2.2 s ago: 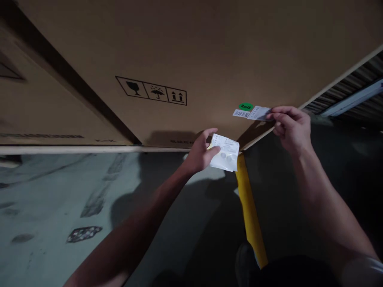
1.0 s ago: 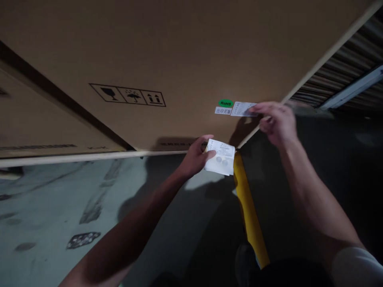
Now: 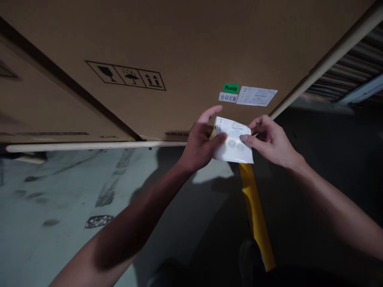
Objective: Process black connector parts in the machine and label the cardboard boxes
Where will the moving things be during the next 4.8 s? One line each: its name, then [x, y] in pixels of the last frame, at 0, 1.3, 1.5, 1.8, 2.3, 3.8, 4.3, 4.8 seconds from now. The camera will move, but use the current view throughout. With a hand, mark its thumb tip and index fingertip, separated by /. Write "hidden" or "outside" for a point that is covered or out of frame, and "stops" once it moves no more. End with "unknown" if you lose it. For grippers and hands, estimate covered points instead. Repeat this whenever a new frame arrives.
bundle of label and sticker sheets: [233, 140] [242, 149] [242, 146] [245, 145] [243, 152] [235, 157] stops
round black sticker: hidden [250, 153] [250, 149] [252, 151] [245, 160] [270, 99] [271, 99] [275, 99]
left hand: [232, 133]/[222, 108] [239, 143]/[234, 148] [238, 140]/[234, 142] [242, 141]/[241, 138] [244, 150]/[243, 144] [235, 149]/[230, 147] stops
right hand: [239, 141]/[246, 132] [259, 140]/[262, 140] [257, 154]/[255, 150] [249, 157]/[244, 147] [245, 162]/[243, 162] [274, 98]/[271, 99] [274, 99]/[272, 103] [279, 98]/[275, 101]

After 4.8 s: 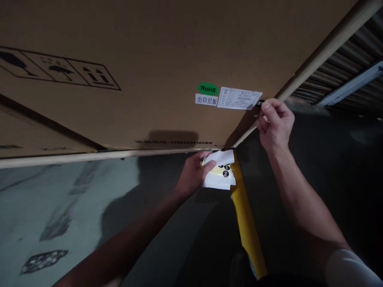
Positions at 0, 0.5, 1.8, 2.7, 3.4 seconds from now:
round black sticker: [260, 103] [255, 102] [257, 102] [260, 95] [260, 95]
left hand: [218, 161]/[216, 158] [220, 163]/[217, 160] [215, 162]/[212, 158] [216, 158]/[208, 156] unknown
right hand: [264, 102]/[260, 105] [256, 101]/[255, 103] [248, 107]/[250, 102] [242, 144]/[235, 150] unknown

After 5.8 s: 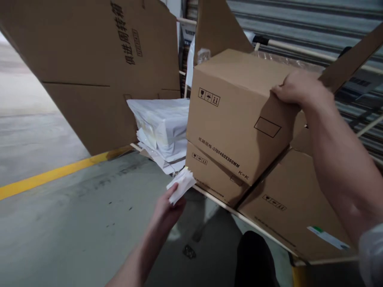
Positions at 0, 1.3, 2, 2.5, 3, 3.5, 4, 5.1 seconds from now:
bundle of label and sticker sheets: [181, 184] [179, 141] [196, 155] [204, 163] [208, 163] [215, 160] [214, 166] [212, 167]
small white label with Chinese characters: hidden [208, 162] [205, 150] [213, 162] [215, 159] [223, 162] [220, 165] [220, 164]
large brown cardboard box: [242, 120] [230, 127] stops
left hand: [180, 186]/[174, 189] [175, 138]/[174, 134] [203, 151]/[205, 152] [211, 163]/[212, 160] [215, 159]/[212, 161] [216, 162]/[219, 162] [220, 166]/[223, 163] [220, 166]/[219, 166]
right hand: [271, 89]/[286, 83] [204, 166]/[208, 166] [200, 154]/[203, 158] [208, 165]/[210, 169] [214, 159]/[216, 163] [222, 159]/[227, 168] [219, 162]/[221, 169] [218, 168]/[219, 166]

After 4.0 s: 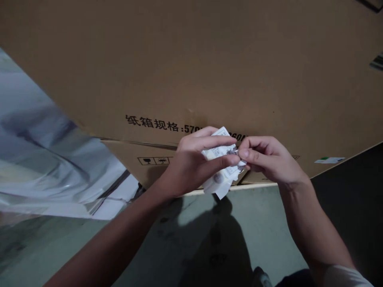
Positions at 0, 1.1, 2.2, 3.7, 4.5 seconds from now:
bundle of label and sticker sheets: [223, 163] [218, 168] [217, 154] [228, 163] [225, 152]
small white label with Chinese characters: [239, 156] [234, 154] [253, 138] [245, 143] [236, 134]
left hand: [240, 159]/[238, 147] [235, 156]/[230, 158] [222, 146]/[231, 147] [230, 144]/[235, 151] [226, 141]/[231, 142]
right hand: [238, 152]/[244, 163] [237, 164]/[236, 159] [262, 142]/[260, 145] [290, 119]/[296, 138] [274, 140]/[284, 140]

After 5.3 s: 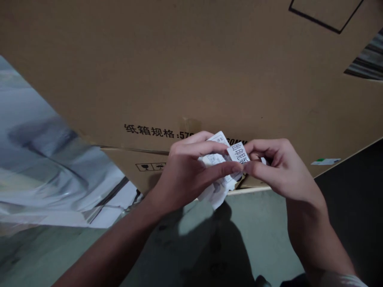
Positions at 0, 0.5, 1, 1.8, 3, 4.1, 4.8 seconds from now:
bundle of label and sticker sheets: [218, 174] [225, 180] [223, 160] [259, 147] [282, 93] [276, 90] [273, 97]
small white label with Chinese characters: [238, 154] [243, 155] [225, 131] outside outside outside outside
left hand: [240, 165]/[234, 157] [238, 157]/[239, 159] [220, 132]/[221, 138] outside/[235, 31] [275, 3]/[270, 12] outside/[264, 15] outside/[198, 28]
right hand: [241, 168]/[239, 170] [238, 161]/[242, 169] [213, 167]/[219, 166] [260, 146]/[258, 115] [278, 95]/[284, 22] [270, 93]/[279, 3] [275, 96]/[277, 18]

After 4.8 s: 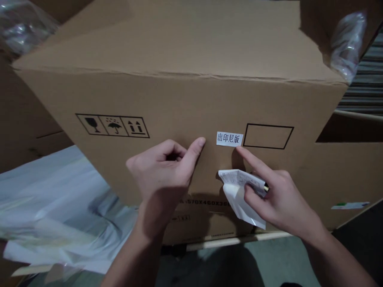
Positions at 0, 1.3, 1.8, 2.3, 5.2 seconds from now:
bundle of label and sticker sheets: [242, 195] [178, 232] [185, 249] [197, 237] outside
left hand: [206, 140]/[190, 163] [169, 258]/[181, 212] [169, 264]/[185, 217] [192, 244]/[186, 238] outside
right hand: [249, 185]/[238, 144] [182, 224]/[190, 188] [186, 236]/[189, 207] [213, 239]/[208, 250] unknown

